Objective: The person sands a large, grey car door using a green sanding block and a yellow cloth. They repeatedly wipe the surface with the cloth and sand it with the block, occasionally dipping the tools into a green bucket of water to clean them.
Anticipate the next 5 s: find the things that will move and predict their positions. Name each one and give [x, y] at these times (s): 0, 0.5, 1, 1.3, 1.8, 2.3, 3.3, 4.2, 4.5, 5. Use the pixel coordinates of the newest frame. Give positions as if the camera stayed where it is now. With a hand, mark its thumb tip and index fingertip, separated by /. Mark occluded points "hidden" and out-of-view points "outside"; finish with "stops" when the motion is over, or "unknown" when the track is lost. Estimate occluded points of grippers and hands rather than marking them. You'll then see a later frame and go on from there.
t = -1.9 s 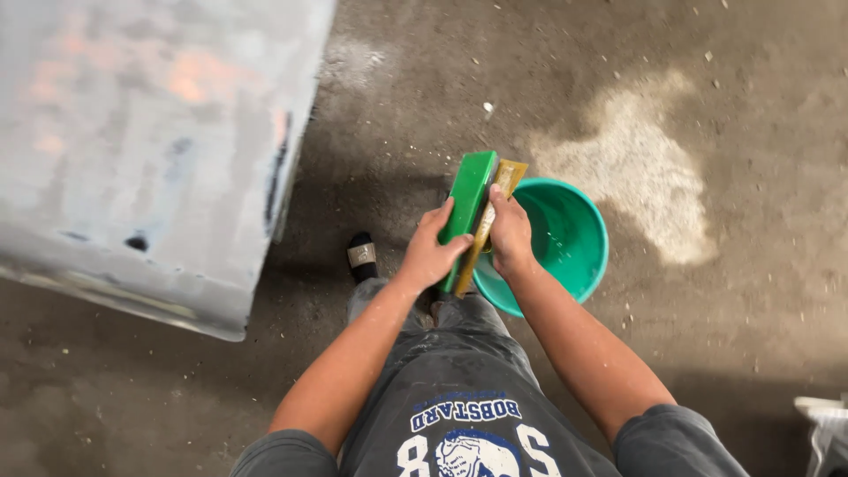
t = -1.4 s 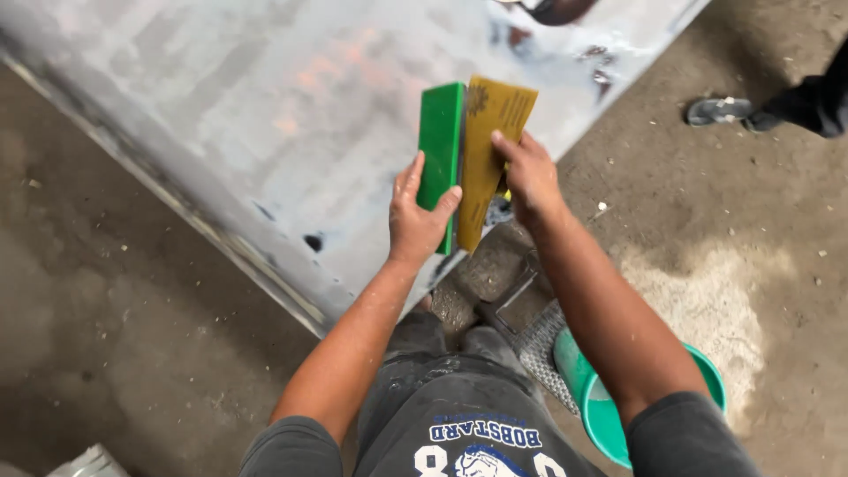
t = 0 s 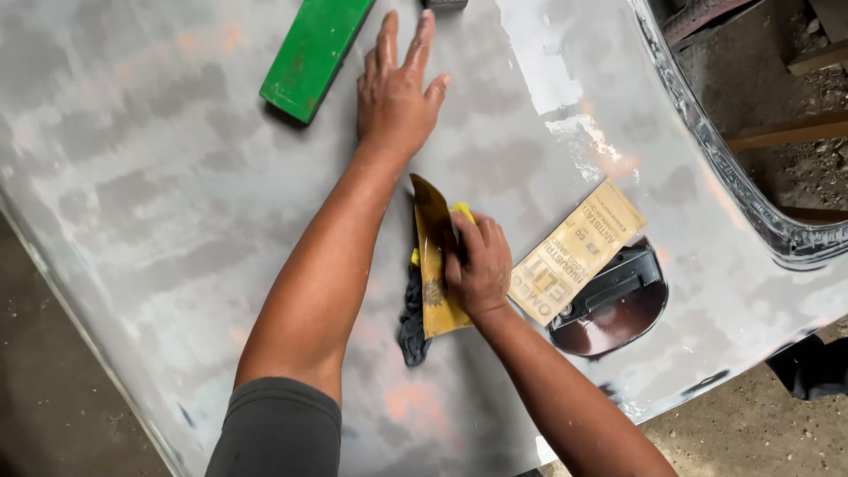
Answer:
dark grey sanding block: [447, 4] [447, 4] [455, 4] [396, 124] [308, 304] [292, 476] outside outside outside outside
yellow-backed sandpaper sheet: [436, 262] [434, 259] [433, 260] [437, 261] [431, 272] [354, 433] [364, 469] [370, 452] [367, 463] [367, 466]
yellow and grey cloth: [416, 294] [409, 300] [414, 303] [415, 299] [416, 294] [388, 419] stops
left hand: [443, 75]/[419, 6] [339, 111]/[297, 70] [471, 21]/outside [460, 43]/outside [327, 339]/[288, 292] outside/[264, 468] outside/[293, 459] outside/[313, 455] outside/[315, 462] outside/[315, 470]
right hand: [457, 247]/[454, 211] [458, 246]/[453, 205] [459, 247]/[453, 209] [461, 252]/[454, 213] [445, 259]/[447, 233] [364, 416]/[365, 401] [358, 455]/[365, 433] [388, 432]/[379, 418] [369, 448]/[368, 431] [356, 470]/[357, 446]

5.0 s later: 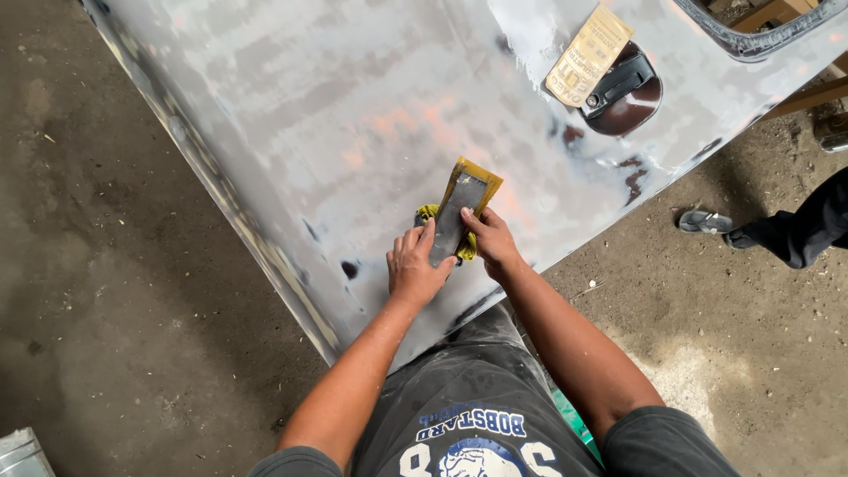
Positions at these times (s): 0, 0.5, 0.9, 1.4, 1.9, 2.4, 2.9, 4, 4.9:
dark grey sanding block: [452, 223] [441, 227] [439, 234] [418, 239] [388, 243] [387, 249] [374, 246] [288, 291] [169, 136]
yellow-backed sandpaper sheet: [472, 209] [463, 214] [460, 217] [437, 217] [404, 221] [407, 227] [394, 227] [312, 279] [196, 128]
yellow and grey cloth: [465, 246] [465, 246] [465, 246] [478, 223] [491, 199] [467, 176] [427, 238] [472, 271] [298, 140]
left hand: [454, 261]/[431, 221] [450, 257]/[415, 214] [443, 263]/[416, 223] [433, 269]/[397, 227] [405, 267]/[375, 236] [404, 273]/[376, 242] [389, 270]/[364, 241] [296, 318]/[286, 282] [176, 171]/[168, 131]
right hand: [465, 210]/[458, 209] [454, 217]/[449, 215] [447, 224]/[441, 225] [426, 234]/[425, 232] [514, 181]/[522, 157] [464, 192]/[456, 160] [431, 254]/[419, 221] [410, 276]/[445, 254] [234, 144]/[259, 119]

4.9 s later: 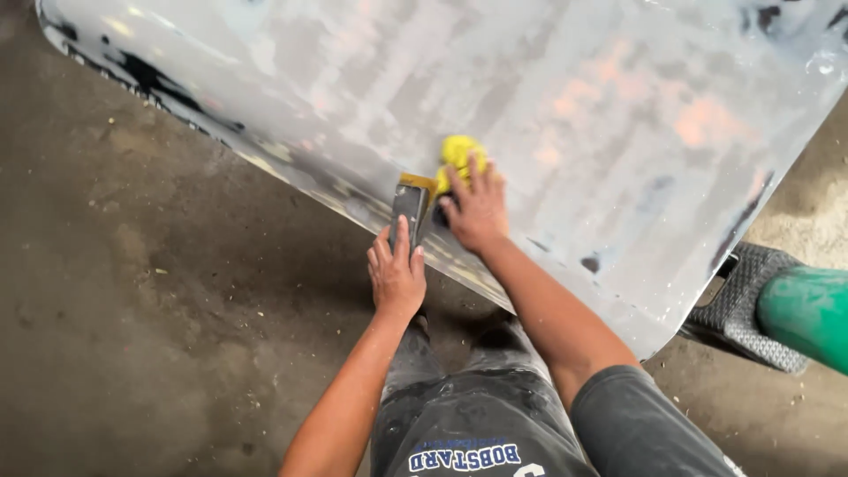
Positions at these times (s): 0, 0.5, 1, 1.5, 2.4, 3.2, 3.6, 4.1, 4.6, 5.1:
dark grey sanding block: [405, 223] [390, 170] [359, 83] [408, 18] outside [349, 1] [361, 24] [372, 34] [356, 59] outside
yellow-backed sandpaper sheet: [425, 203] [415, 155] [385, 65] [447, 5] outside outside [394, 15] [403, 28] [387, 42] outside
yellow and grey cloth: [457, 166] [620, 158] [455, 111] [551, 72] [567, 35] outside [456, 79] [487, 123] [553, 182] [524, 124]
left hand: [424, 252]/[405, 218] [402, 205]/[390, 165] [371, 114]/[358, 72] [393, 48]/[411, 12] outside [337, 29]/outside [346, 56]/[360, 12] [356, 67]/[369, 24] [343, 89]/[353, 50] [351, 14]/outside
right hand: [449, 200]/[459, 164] [582, 164]/[621, 147] [459, 140]/[454, 111] [521, 94]/[542, 64] [533, 41]/[562, 18] outside [441, 103]/[449, 70] [458, 142]/[483, 116] [518, 181]/[550, 170] [482, 121]/[518, 107]

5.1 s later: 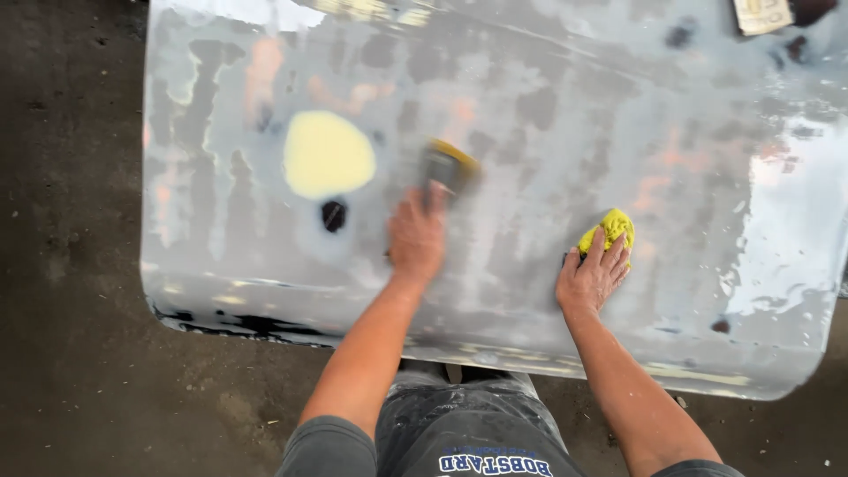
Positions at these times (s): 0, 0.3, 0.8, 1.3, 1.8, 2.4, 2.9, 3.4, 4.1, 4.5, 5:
dark grey sanding block: [436, 188] [321, 102] [362, 82] [326, 158] [292, 158] [417, 184] [452, 112] [444, 161] [277, 105] [398, 207] [450, 174]
yellow-backed sandpaper sheet: [460, 167] [339, 76] [388, 61] [357, 145] [314, 135] [450, 175] [485, 106] [480, 170] [292, 76] [430, 207] [483, 166]
yellow and grey cloth: [608, 236] [544, 165] [499, 133] [446, 52] [366, 166] [481, 211] [533, 197] stops
left hand: [425, 216]/[423, 183] [342, 145]/[334, 106] [340, 115]/[354, 82] [304, 180]/[315, 145] [296, 198]/[290, 160] [388, 193]/[414, 165] [428, 135]/[453, 101] [413, 163]/[444, 141] [301, 151]/[294, 111] [364, 216]/[389, 186] [424, 199]/[443, 169]
right hand: [571, 250]/[600, 227] [509, 189]/[533, 162] [471, 165]/[487, 132] [422, 90]/[431, 55] [374, 199]/[363, 179] [459, 231]/[468, 206] [500, 204]/[533, 187] [499, 207]/[533, 189] [497, 204]/[531, 188] [500, 209]/[531, 189] [507, 219]/[527, 195]

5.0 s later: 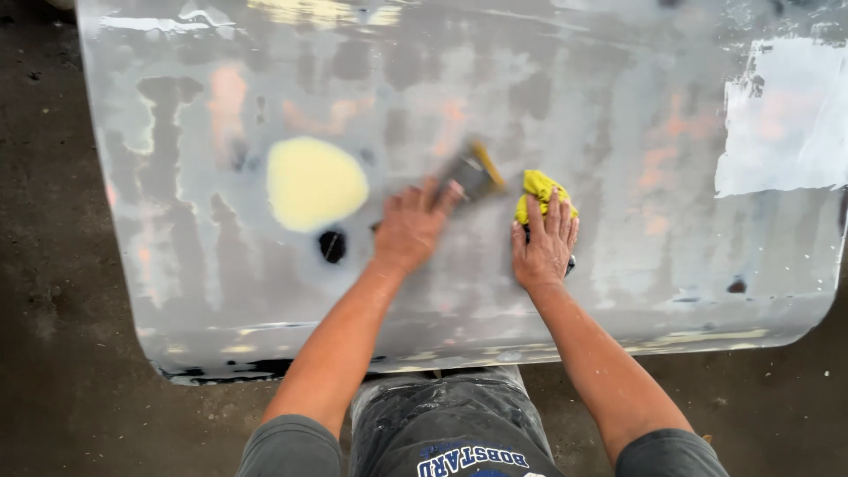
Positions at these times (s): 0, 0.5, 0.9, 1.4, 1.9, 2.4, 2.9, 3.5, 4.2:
dark grey sanding block: [453, 187] [426, 195] [428, 222] [468, 285] [571, 335] [758, 358] outside outside outside
yellow-backed sandpaper sheet: [486, 174] [444, 167] [447, 193] [491, 265] [579, 338] [760, 367] outside outside outside
yellow and grey cloth: [543, 200] [530, 69] [519, 247] [587, 251] [632, 317] [810, 376] outside outside outside
left hand: [428, 216]/[445, 183] [442, 226]/[422, 190] [447, 250]/[427, 220] [478, 313]/[469, 282] [585, 337]/[573, 309] [779, 357]/[772, 332] outside outside outside
right hand: [518, 223]/[536, 194] [508, 114]/[519, 66] [524, 279]/[512, 249] [573, 282]/[588, 252] [653, 323]/[655, 302] [828, 414]/[828, 388] outside outside outside

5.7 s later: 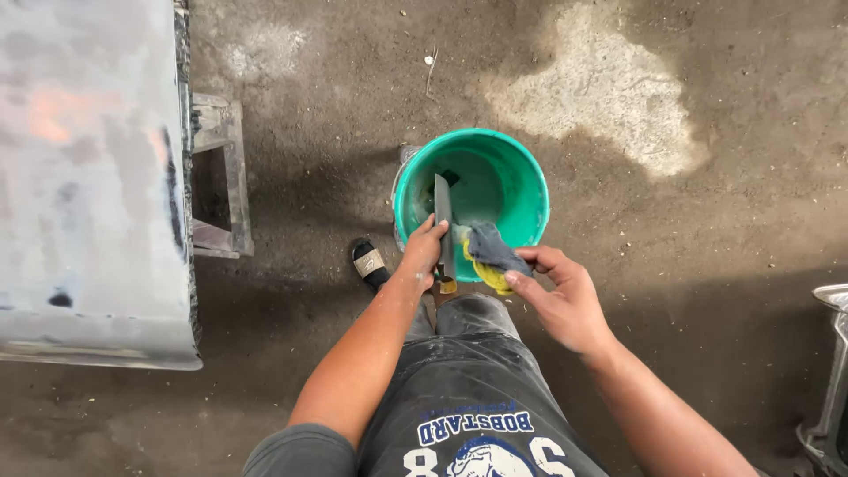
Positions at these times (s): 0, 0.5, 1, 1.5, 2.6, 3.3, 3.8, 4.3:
dark grey sanding block: hidden hidden [432, 240] hidden hidden [455, 232] hidden hidden
yellow-backed sandpaper sheet: [445, 233] [461, 240] [438, 236] [477, 212] [482, 170] [457, 220] [442, 224] [465, 232]
yellow and grey cloth: [492, 256] [479, 194] [483, 206] [497, 217] [477, 212] [496, 183] [493, 205] [492, 189]
left hand: [445, 222]/[442, 211] [458, 228]/[460, 216] [438, 227]/[428, 218] [475, 208]/[481, 192] [486, 182]/[480, 182] [460, 206]/[459, 200] [441, 211]/[435, 207] [463, 211]/[469, 207]
right hand: [508, 274]/[509, 251] [479, 178]/[493, 179] [489, 216]/[490, 195] [504, 205]/[517, 172] [469, 225]/[474, 214] [508, 178]/[510, 178] [524, 196]/[515, 199] [484, 186]/[494, 172]

